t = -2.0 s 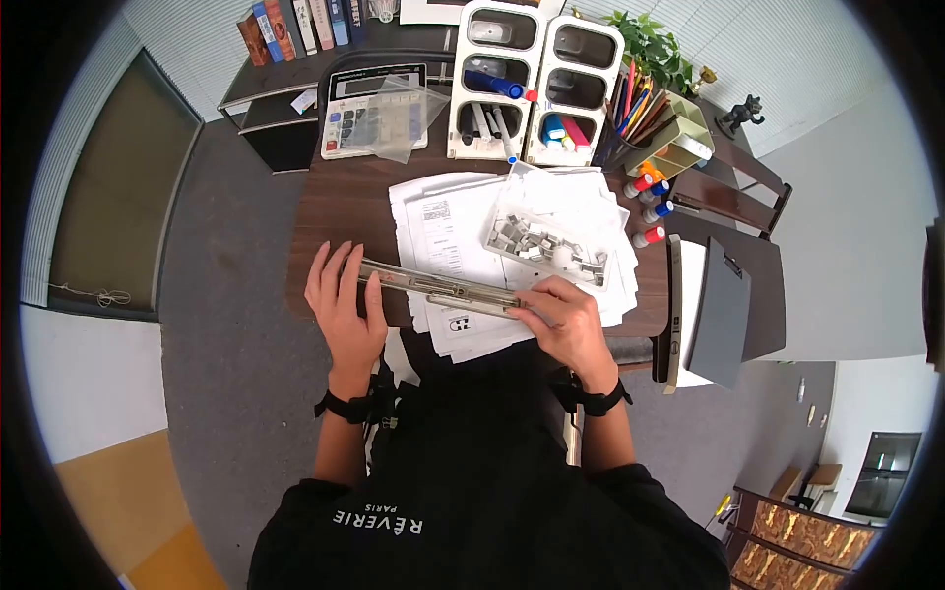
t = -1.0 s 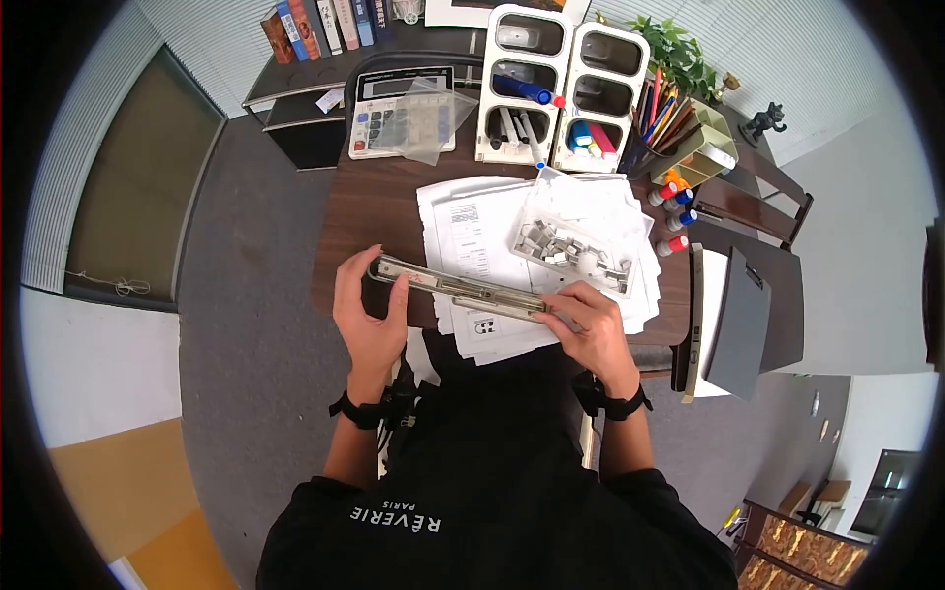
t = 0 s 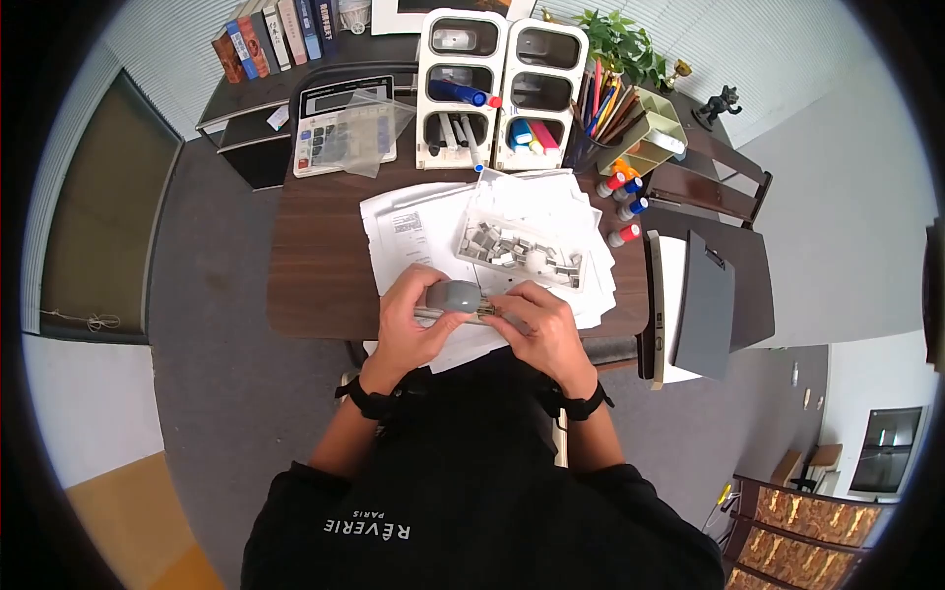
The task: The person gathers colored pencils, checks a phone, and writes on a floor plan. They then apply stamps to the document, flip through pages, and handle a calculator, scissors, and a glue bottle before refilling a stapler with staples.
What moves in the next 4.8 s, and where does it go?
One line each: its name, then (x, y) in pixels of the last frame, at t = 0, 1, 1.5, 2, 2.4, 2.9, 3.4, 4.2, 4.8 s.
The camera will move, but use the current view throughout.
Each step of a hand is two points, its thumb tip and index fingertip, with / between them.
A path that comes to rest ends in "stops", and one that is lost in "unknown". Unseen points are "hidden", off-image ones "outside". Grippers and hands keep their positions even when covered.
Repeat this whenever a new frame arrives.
clear plastic zip bag: (368, 133) (368, 133) (368, 133) (368, 133) (368, 133) (368, 133) (368, 133) (371, 127) (348, 205)
left hand: (470, 311)/(445, 283) (461, 308)/(442, 278) (473, 308)/(453, 280) (446, 300)/(427, 272) (474, 312)/(457, 278) (450, 319)/(453, 275) (430, 291)/(426, 244) (369, 156)/(376, 141) (366, 187)/(349, 191)
right hand: (491, 321)/(496, 301) (558, 262)/(560, 258) (496, 305)/(498, 300) (495, 304)/(498, 299) (513, 290)/(517, 284) (568, 268)/(565, 258) (521, 290)/(517, 283) stops

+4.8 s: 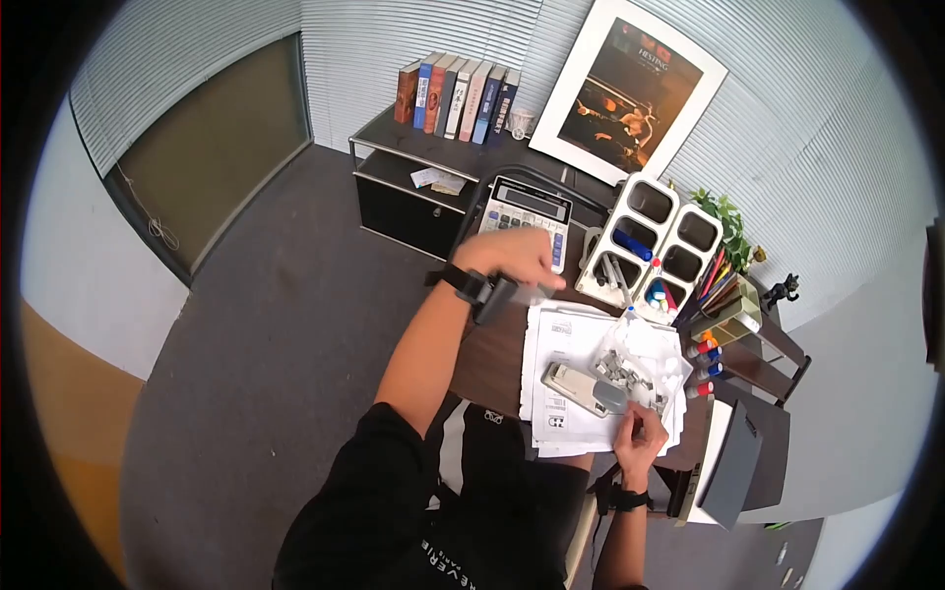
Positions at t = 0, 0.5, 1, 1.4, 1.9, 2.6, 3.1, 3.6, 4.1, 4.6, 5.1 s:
white desktop calculator: (526, 220) (530, 222) (524, 215) (582, 193) (662, 252) (659, 276) (651, 296) stops
left hand: (554, 286)/(532, 282) (509, 241)/(486, 226) (503, 205)/(499, 213) (551, 207)/(556, 201) (637, 277)/(641, 263) (636, 290)/(639, 275) (632, 290)/(636, 280) (630, 291)/(638, 280) (633, 299)/(637, 279) stops
right hand: (632, 411)/(632, 405) (645, 417)/(646, 411) (654, 425)/(656, 419) (697, 403)/(704, 385) (690, 308)/(701, 275) (684, 314)/(702, 283) (695, 310)/(706, 284) (694, 314)/(704, 288) (686, 318)/(702, 283) (674, 320)/(700, 279) (674, 318)/(698, 280)

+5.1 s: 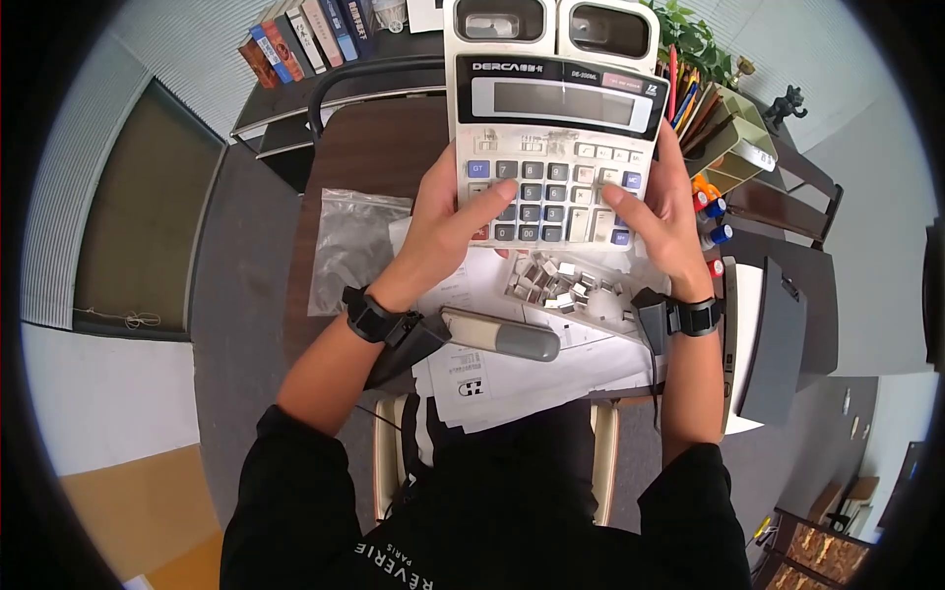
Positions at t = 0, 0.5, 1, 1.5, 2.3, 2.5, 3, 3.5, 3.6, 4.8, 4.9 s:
white desktop calculator: (555, 155) (560, 154) (562, 155) (558, 159) (572, 142) (565, 140) stops
left hand: (506, 182)/(508, 143) (511, 184)/(517, 150) (509, 194)/(512, 144) (506, 198)/(514, 151) (526, 196)/(515, 138) (517, 202)/(510, 136) (514, 198)/(502, 123) stops
right hand: (603, 188)/(635, 106) (609, 183)/(636, 105) (620, 188)/(640, 106) (633, 203)/(636, 108) (654, 155)/(667, 102) (644, 159)/(660, 104) (601, 187)/(650, 98) stops

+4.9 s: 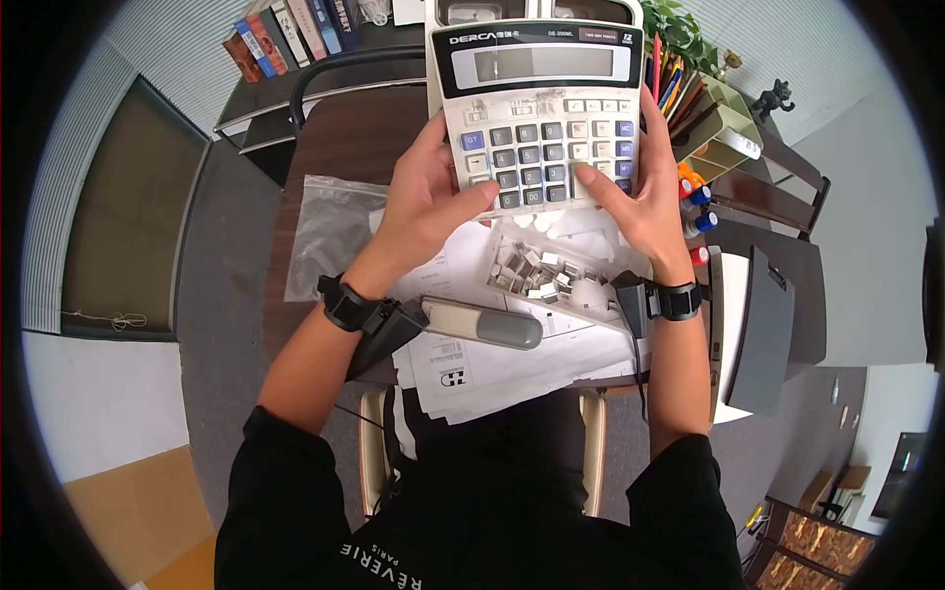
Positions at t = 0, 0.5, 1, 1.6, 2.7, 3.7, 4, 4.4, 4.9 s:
white desktop calculator: (540, 119) (540, 119) (531, 117) (527, 123) (540, 124) (545, 133) (537, 131) (529, 129) (517, 126)
left hand: (495, 185)/(486, 109) (495, 182)/(483, 107) (484, 163)/(477, 113) (482, 155)/(469, 110) (499, 200)/(480, 110) (502, 206)/(495, 115) (490, 199)/(488, 117) (490, 191)/(478, 110) (485, 159)/(469, 110)
right hand: (577, 169)/(631, 85) (579, 169)/(630, 86) (576, 170)/(628, 86) (581, 169)/(625, 92) (593, 160)/(636, 91) (574, 166)/(631, 90) (564, 185)/(628, 90) (554, 196)/(628, 81) (583, 174)/(620, 85)

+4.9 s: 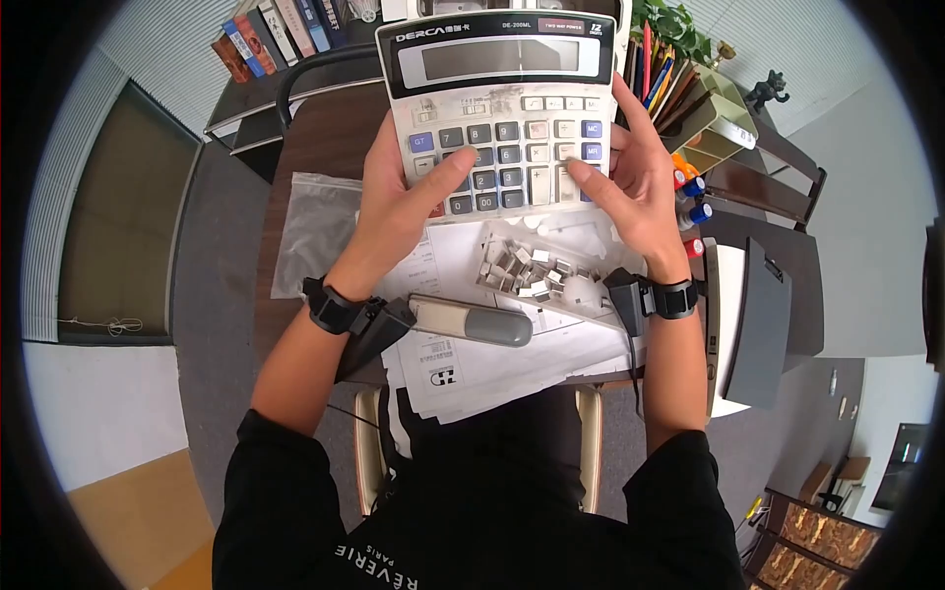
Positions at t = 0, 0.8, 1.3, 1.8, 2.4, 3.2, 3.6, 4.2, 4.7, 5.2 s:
white desktop calculator: (501, 118) (502, 125) (504, 125) (503, 124) (509, 129) (527, 125) (507, 162) (499, 181) (488, 151) (489, 150)
left hand: (467, 153)/(451, 103) (469, 156)/(452, 107) (469, 159)/(452, 106) (469, 160)/(452, 108) (476, 165)/(453, 108) (443, 153)/(450, 105) (440, 154)/(417, 103) (435, 149)/(406, 103) (396, 141)/(385, 117) (399, 137)/(392, 102)
right hand: (570, 166)/(608, 74) (588, 156)/(605, 87) (589, 156)/(602, 89) (595, 160)/(603, 91) (596, 143)/(610, 96) (605, 145)/(620, 87) (617, 193)/(664, 129) (620, 190)/(641, 147) (628, 188)/(629, 147) (628, 180)/(622, 155)

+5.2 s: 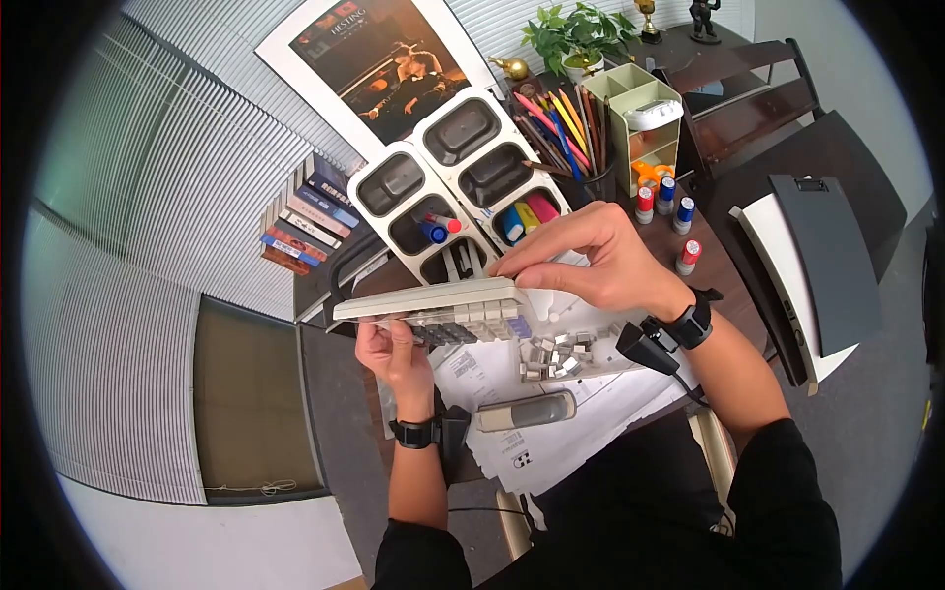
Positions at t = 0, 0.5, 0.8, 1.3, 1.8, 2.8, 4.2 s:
white desktop calculator: (440, 310) (444, 308) (432, 290) (439, 280) (427, 267) (435, 258) (448, 262)
left hand: (395, 321)/(386, 293) (393, 314)/(399, 285) (382, 302)/(403, 278) (386, 297)/(410, 277) (377, 294)/(401, 266) (389, 299)/(407, 269) (423, 333)/(423, 276)
right hand: (522, 283)/(507, 268) (522, 281)/(505, 262) (511, 301)/(491, 275) (532, 291)/(497, 279) (527, 277)/(500, 270) (527, 282)/(498, 266) (524, 285)/(507, 289)

